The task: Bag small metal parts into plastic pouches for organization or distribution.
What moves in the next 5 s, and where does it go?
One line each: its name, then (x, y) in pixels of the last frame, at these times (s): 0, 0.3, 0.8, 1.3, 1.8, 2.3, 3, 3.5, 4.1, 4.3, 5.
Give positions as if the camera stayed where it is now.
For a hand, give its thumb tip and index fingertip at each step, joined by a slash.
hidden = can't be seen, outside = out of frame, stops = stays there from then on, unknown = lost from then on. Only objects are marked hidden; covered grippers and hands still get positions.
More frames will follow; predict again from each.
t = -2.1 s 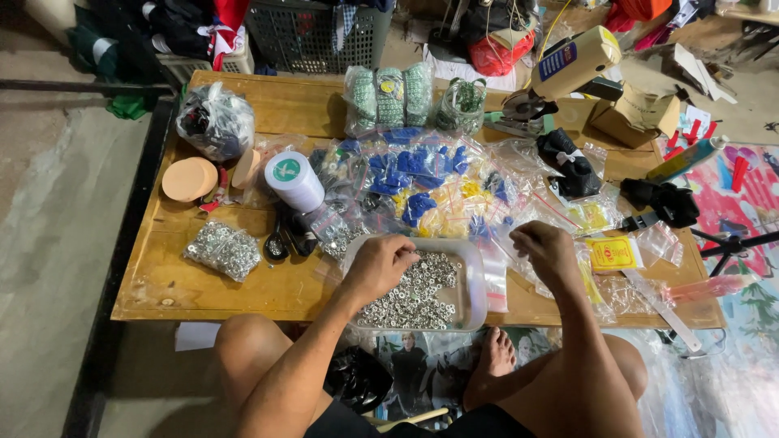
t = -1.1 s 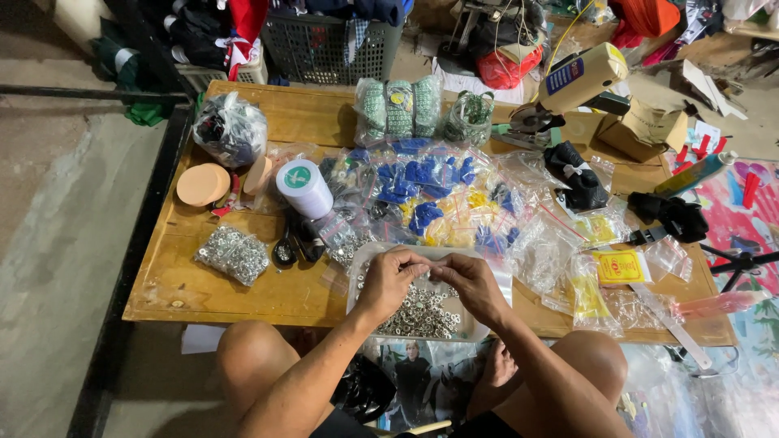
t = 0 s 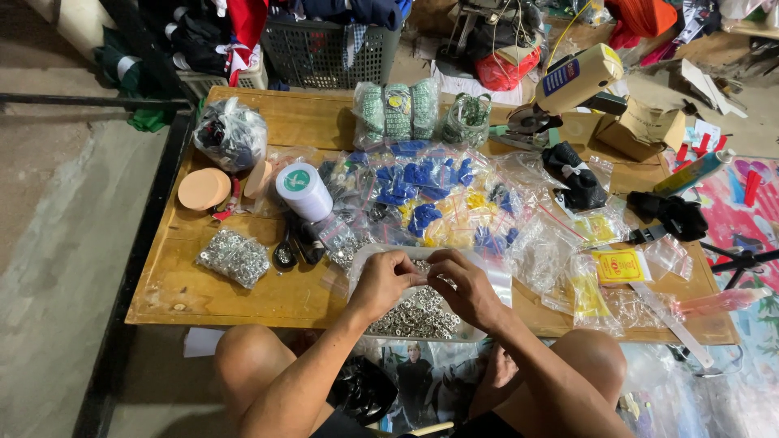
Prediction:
small clear zip pouch: (425, 281) (421, 279) (427, 281) (427, 285) (421, 281) (407, 271) (406, 273) (419, 279) (413, 278) (403, 271) (419, 284)
left hand: (430, 280)/(420, 276) (433, 281)/(418, 276) (436, 302)/(429, 272) (436, 298)/(431, 278) (433, 292)/(427, 275) (415, 282)/(405, 263) (414, 289)/(408, 270) (425, 296)/(422, 281) (423, 290)/(417, 278) (413, 285)/(407, 266) (431, 300)/(427, 286)
right hand: (427, 279)/(428, 274) (421, 284)/(425, 282) (425, 289)/(431, 283) (426, 279)/(423, 281) (429, 280)/(418, 283) (409, 329)/(407, 305) (421, 295)/(419, 292) (425, 280)/(422, 271) (432, 277)/(428, 271) (429, 317)/(430, 299) (433, 281)/(429, 274)

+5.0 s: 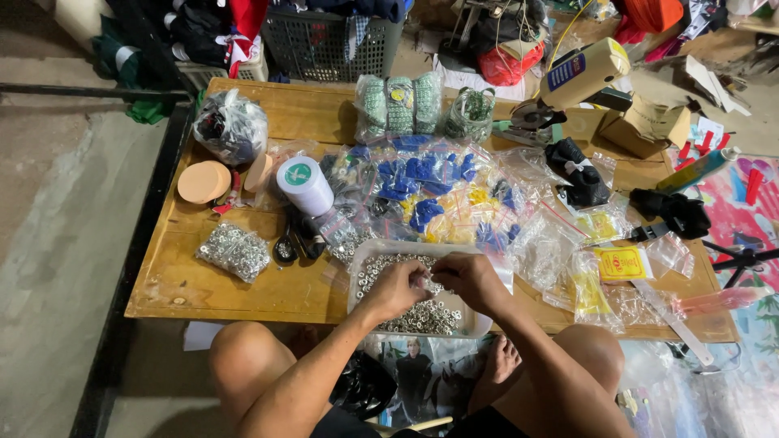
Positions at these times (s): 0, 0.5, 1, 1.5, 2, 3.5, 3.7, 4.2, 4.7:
small clear zip pouch: (420, 280) (417, 277) (401, 265) (418, 277) (418, 281) (420, 278) (420, 279) (418, 277) (423, 281)
left hand: (432, 296)/(428, 282) (424, 288)/(421, 280) (413, 280)/(408, 264) (429, 297)/(426, 284) (425, 292)/(425, 285) (432, 299)/(434, 278) (432, 298)/(434, 280) (432, 298)/(422, 277) (427, 265)/(428, 269)
right hand: (434, 277)/(430, 270) (436, 273)/(428, 268) (417, 302)/(414, 301) (426, 279)/(421, 274) (419, 282)/(414, 280) (432, 277)/(429, 269) (432, 276)/(429, 270) (418, 278)/(422, 285) (429, 272)/(427, 268)

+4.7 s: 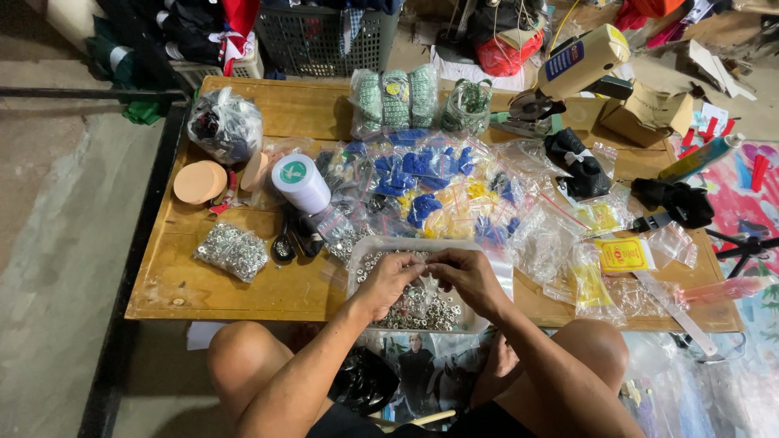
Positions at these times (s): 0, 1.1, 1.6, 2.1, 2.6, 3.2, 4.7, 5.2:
small clear zip pouch: (421, 277) (423, 273) (419, 280) (422, 270) (393, 214) (370, 218) (353, 231) (353, 231)
left hand: (425, 261)/(427, 265) (419, 266)/(423, 270) (422, 270)/(421, 276) (425, 267)/(421, 271) (388, 229)/(388, 238) (378, 215)/(368, 201) (402, 263)/(401, 251) (400, 265)/(400, 253)
right hand: (427, 268)/(425, 265) (426, 270)/(427, 271) (423, 275)/(427, 277) (433, 258)/(439, 265) (420, 268)/(418, 259) (430, 269)/(425, 264) (496, 254)/(499, 252) (494, 277)/(493, 276)

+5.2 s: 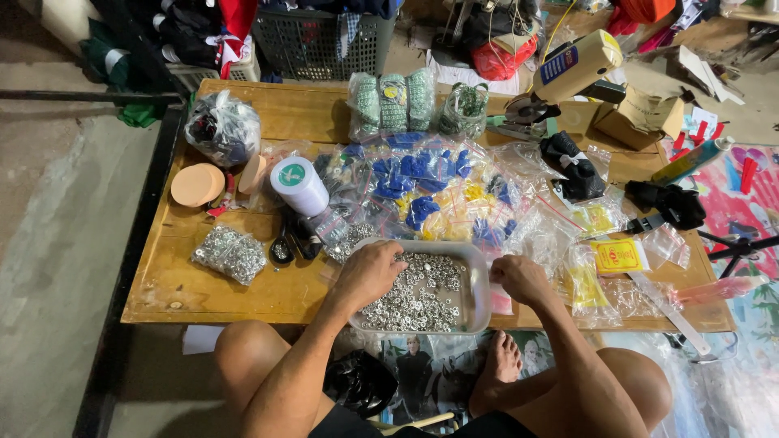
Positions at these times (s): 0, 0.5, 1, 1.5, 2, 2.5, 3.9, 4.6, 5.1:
small clear zip pouch: (498, 285) (481, 254) (446, 261) (429, 264) (422, 280) (425, 280) (423, 276) (415, 268) (395, 267)
left hand: (402, 266)/(401, 254) (445, 274)/(441, 270) (431, 272)/(432, 276) (434, 262)/(427, 263) (433, 267)/(421, 271) (438, 278)/(418, 274) (421, 296)/(425, 267) (424, 277)/(422, 268) (408, 275)/(403, 258)
right hand: (494, 278)/(493, 277) (492, 239)/(492, 243) (445, 268)/(445, 259) (432, 271)/(431, 278) (424, 282)/(428, 291) (431, 274)/(427, 270) (425, 280)/(419, 281) (428, 265)/(418, 259) (392, 330)/(407, 309)

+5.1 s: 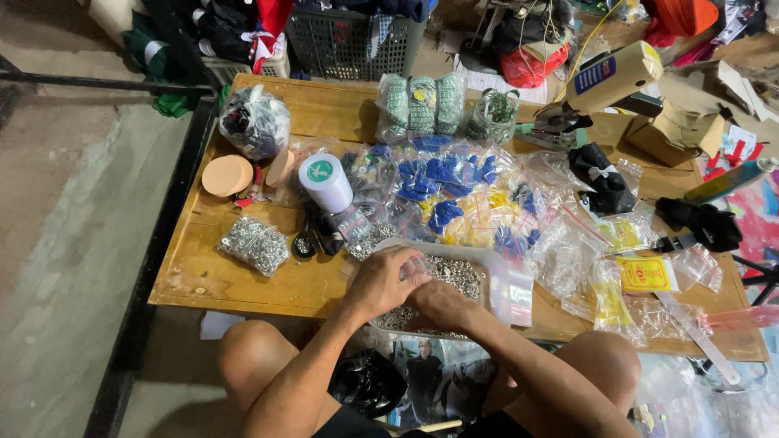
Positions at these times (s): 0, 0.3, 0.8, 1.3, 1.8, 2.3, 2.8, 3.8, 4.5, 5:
small clear zip pouch: (413, 266) (415, 269) (411, 267) (412, 266) (415, 270) (419, 273) (433, 279) (415, 269) (431, 281) (402, 255)
left hand: (425, 276)/(421, 258) (425, 279)/(426, 262) (420, 278)/(426, 261) (422, 276)/(427, 262) (425, 279)/(429, 265) (428, 284)/(431, 267) (447, 302)/(442, 286) (427, 281)/(430, 265) (442, 295)/(442, 282) (411, 268)/(413, 253)
right hand: (405, 330)/(420, 310) (422, 297)/(428, 299) (424, 306)/(426, 314) (438, 325)/(439, 295) (436, 296)/(441, 294) (431, 302)/(435, 300) (436, 283)/(434, 270) (437, 303)/(435, 306) (446, 279)/(439, 274) (417, 319)/(404, 290)

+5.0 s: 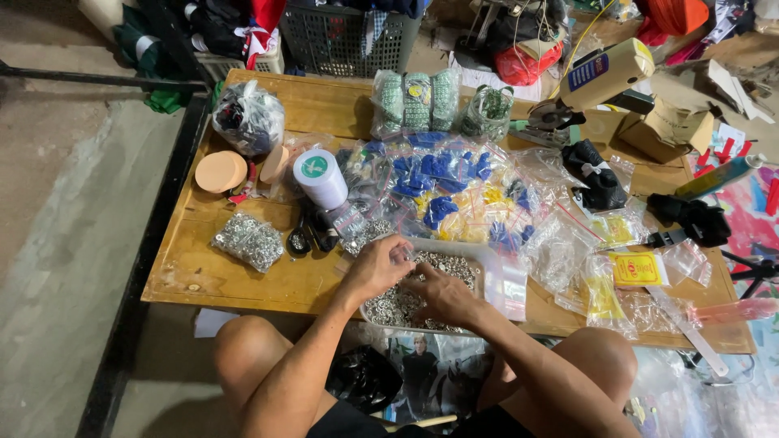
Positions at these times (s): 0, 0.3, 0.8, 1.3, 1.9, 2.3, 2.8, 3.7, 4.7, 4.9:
small clear zip pouch: (400, 254) (405, 258) (431, 281) (429, 280) (411, 254) (422, 267) (432, 280) (415, 260) (432, 273) (438, 279)
left hand: (410, 267)/(411, 252) (412, 270)/(416, 256) (439, 293)/(437, 289) (439, 294)/(436, 287) (423, 260)/(429, 244) (437, 284)/(439, 265) (445, 287)/(447, 281) (427, 274)/(429, 254) (441, 287)/(442, 269) (443, 276)/(440, 264)
right hand: (415, 317)/(402, 289) (425, 299)/(425, 301) (438, 278)/(431, 267) (447, 270)/(432, 266) (420, 313)/(416, 306) (454, 272)/(448, 266) (440, 276)/(434, 272) (433, 297)/(437, 298) (429, 277)/(433, 288) (440, 272)/(442, 278)

